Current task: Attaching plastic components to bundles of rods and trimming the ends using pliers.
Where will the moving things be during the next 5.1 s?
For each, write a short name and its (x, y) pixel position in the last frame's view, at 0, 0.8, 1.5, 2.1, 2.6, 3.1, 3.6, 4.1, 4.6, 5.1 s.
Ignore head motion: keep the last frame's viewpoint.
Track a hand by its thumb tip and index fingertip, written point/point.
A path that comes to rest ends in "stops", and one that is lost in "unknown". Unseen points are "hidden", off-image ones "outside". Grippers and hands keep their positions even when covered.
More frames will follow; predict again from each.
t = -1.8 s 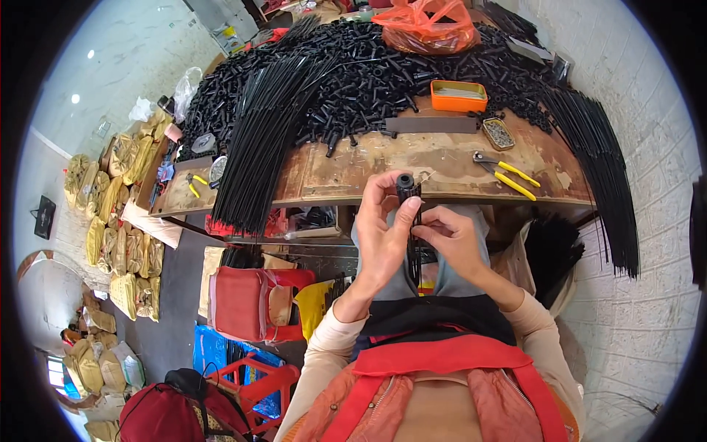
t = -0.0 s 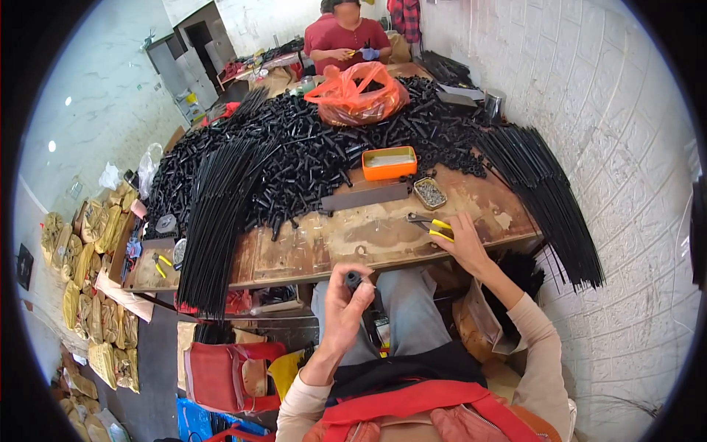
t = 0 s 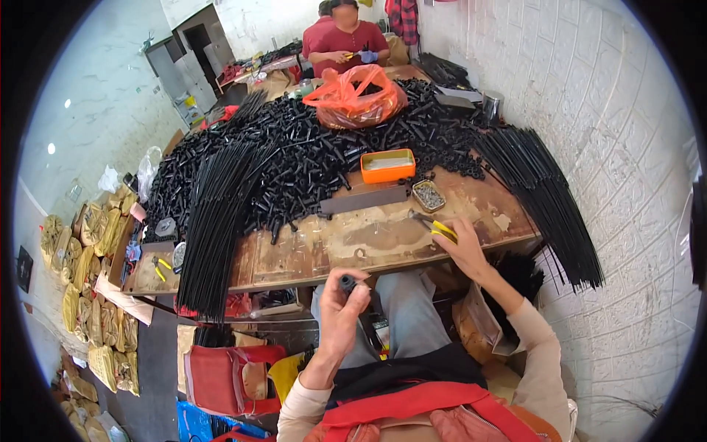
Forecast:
yellow-handled cutting pliers: (436, 227) (322, 335) (394, 322) (419, 335) (393, 339) (363, 323) (387, 331) (418, 192) (422, 188) (408, 206)
black rod bundle with plastic cap: (351, 288) (328, 329) (362, 322) (372, 322) (355, 322) (346, 316) (348, 337) (354, 282) (357, 303) (343, 308)
left hand: (365, 284)/(358, 277) (345, 336)/(348, 304) (383, 334)/(386, 305) (385, 336)/(396, 313) (366, 337)/(381, 313) (358, 324)/(358, 315) (356, 342)/(362, 328) (357, 279)/(372, 273) (364, 301)/(377, 291) (335, 300)/(353, 275)
right hand: (437, 237)/(445, 227) (383, 317)/(358, 291) (435, 333)/(419, 308) (434, 353)/(425, 330) (426, 365)/(408, 351) (396, 332)/(403, 334) (398, 355)/(418, 369) (441, 200)/(439, 194) (440, 194)/(440, 189) (411, 204)/(407, 205)

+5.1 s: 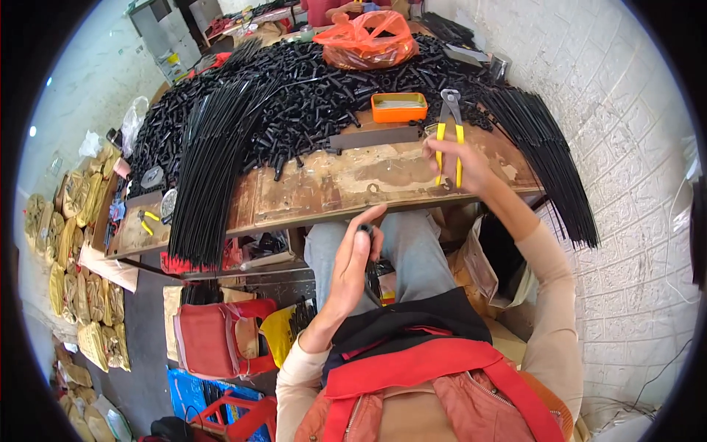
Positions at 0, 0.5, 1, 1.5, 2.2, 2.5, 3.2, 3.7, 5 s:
yellow-handled cutting pliers: (450, 135) (450, 167) (486, 206) (467, 201) (456, 204) (452, 219) (441, 238) (439, 247) (440, 257)
black rod bundle with plastic cap: (368, 243) (381, 234) (412, 233) (396, 235) (394, 232) (394, 231) (391, 230) (395, 233) (390, 239)
left hand: (363, 233)/(377, 209) (380, 214)/(398, 205) (414, 226)/(430, 214) (392, 228)/(412, 215) (392, 227)/(410, 211) (394, 227)/(410, 209) (388, 228)/(408, 211) (393, 227)/(413, 209) (383, 233)/(397, 240)
right hand: (432, 144)/(427, 144) (424, 193)/(419, 194) (435, 235)/(441, 223) (417, 234)/(419, 220) (414, 231)/(415, 219) (415, 235)/(417, 223) (412, 237)/(416, 229) (416, 231)/(416, 224) (440, 269)/(446, 280)

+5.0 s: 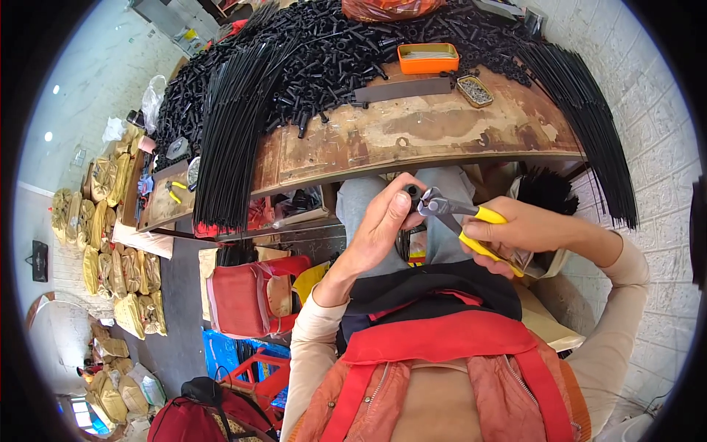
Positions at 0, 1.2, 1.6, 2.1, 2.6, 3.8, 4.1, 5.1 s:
yellow-handled cutting pliers: (464, 224) (539, 114) (536, 123) stops
black rod bundle with plastic cap: (413, 199) (331, 297) hidden hidden hidden hidden hidden hidden
bundle of thin black rods: hidden hidden hidden (584, 130) (588, 112) (389, 26) (329, 83) (479, 114)
left hand: (404, 192)/(423, 200) (335, 260)/(333, 251) (338, 252)/(336, 243) (440, 245)/(449, 229) (433, 258)/(441, 242) (396, 110)/(419, 108) (343, 142)/(362, 139) (479, 115)/(491, 129)
right hand: (468, 235)/(475, 247) (539, 118)/(540, 107) (566, 123)/(565, 115) (577, 118)/(579, 116) (584, 104)/(588, 104) (381, 2)/(368, 19) outside (559, 108)/(564, 105)

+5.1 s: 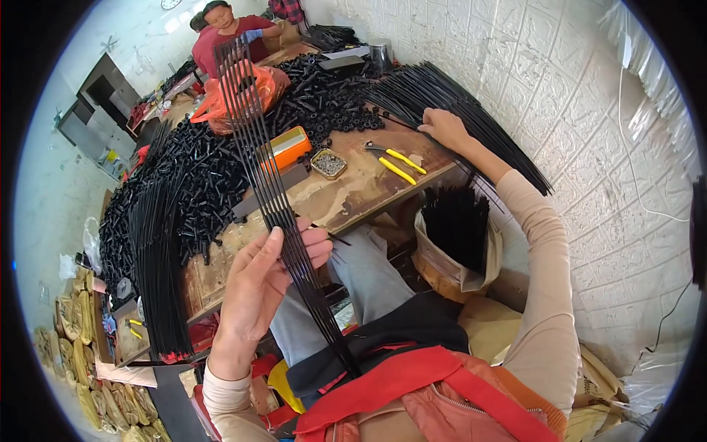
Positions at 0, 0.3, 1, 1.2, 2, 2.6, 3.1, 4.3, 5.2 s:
bundle of thin black rods: (281, 221) (271, 218) (230, 260) (222, 256) (232, 260) (275, 230) (263, 228) (240, 218) (246, 249)
single thin black rod: (442, 141) (437, 138) (225, 229) hidden hidden hidden hidden hidden hidden
thin silver wire: hidden hidden hidden hidden hidden hidden hidden (272, 141) (238, 217)
left hand: (273, 228)/(305, 222) (271, 232)/(300, 223) (235, 259)/(244, 246) (234, 261)/(245, 244) (226, 264)/(258, 249) (237, 200)/(260, 191) (250, 248)/(248, 232) (255, 243)/(247, 213) (240, 232)/(239, 215)
right hand: (423, 128)/(428, 122) (417, 117)/(418, 113) (231, 247)/(231, 233) (189, 213)/(187, 205) (194, 231)/(193, 235) (291, 283)/(286, 284) (283, 265)/(272, 260) (279, 137)/(280, 137) (280, 214)/(235, 219)

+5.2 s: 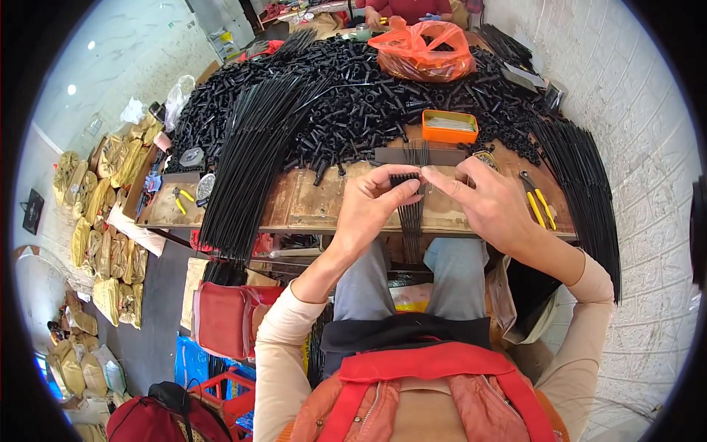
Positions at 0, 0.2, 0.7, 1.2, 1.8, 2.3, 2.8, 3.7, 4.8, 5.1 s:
thin silver wire: (426, 171) (431, 172) (430, 175) (416, 179) (417, 200) (423, 263) stops
left hand: (416, 184)/(420, 167) (417, 185)/(423, 169) (416, 188)/(424, 173) (417, 195)/(424, 174) (417, 243)/(429, 203) (397, 233)/(432, 202) (398, 224)/(434, 201) stops
right hand: (465, 194)/(429, 173) (467, 192)/(437, 167) (477, 192)/(460, 169) (472, 196)/(451, 174) (467, 173)/(464, 170) (455, 127)/(454, 125) (438, 153)/(434, 146) (441, 155)/(430, 145) (429, 147)/(420, 139) (428, 151)/(424, 141)

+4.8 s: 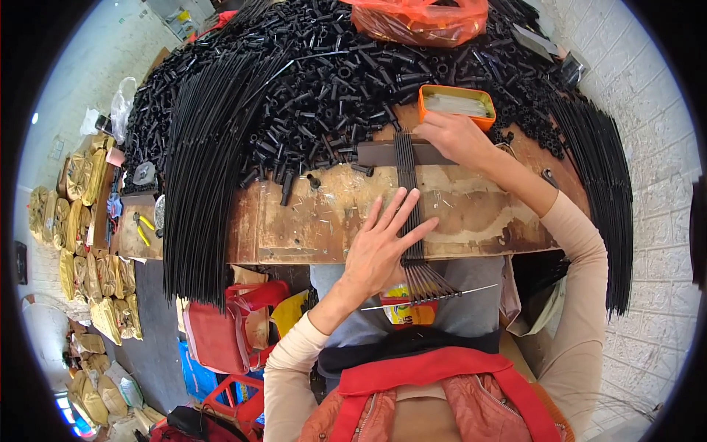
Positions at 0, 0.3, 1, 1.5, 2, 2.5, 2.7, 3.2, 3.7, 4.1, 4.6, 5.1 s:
bundle of thin black rods: (411, 215) (409, 214) (411, 223) (412, 246) (411, 269) (412, 268) (413, 268) (412, 241) (510, 286) (621, 260) (453, 248) (431, 272)
thin silver wire: (429, 298) (426, 292) (410, 298) (405, 346) (398, 392) (403, 391) (403, 390) (408, 295) hidden hidden hidden hidden
thin silver wire: hidden hidden (448, 106) (404, 145) (402, 146) (400, 147) (405, 146) (405, 146) hidden hidden hidden hidden
right hand: (429, 139)/(417, 130) (427, 144)/(423, 132) (457, 107)/(457, 103) (438, 145)/(426, 138) (439, 148)/(424, 140) (418, 145)/(412, 140) (435, 140)/(429, 136) (419, 309)/(397, 283) (655, 186)/(584, 173) (505, 272)/(513, 258) (461, 243)/(445, 266) (427, 279)/(422, 271)

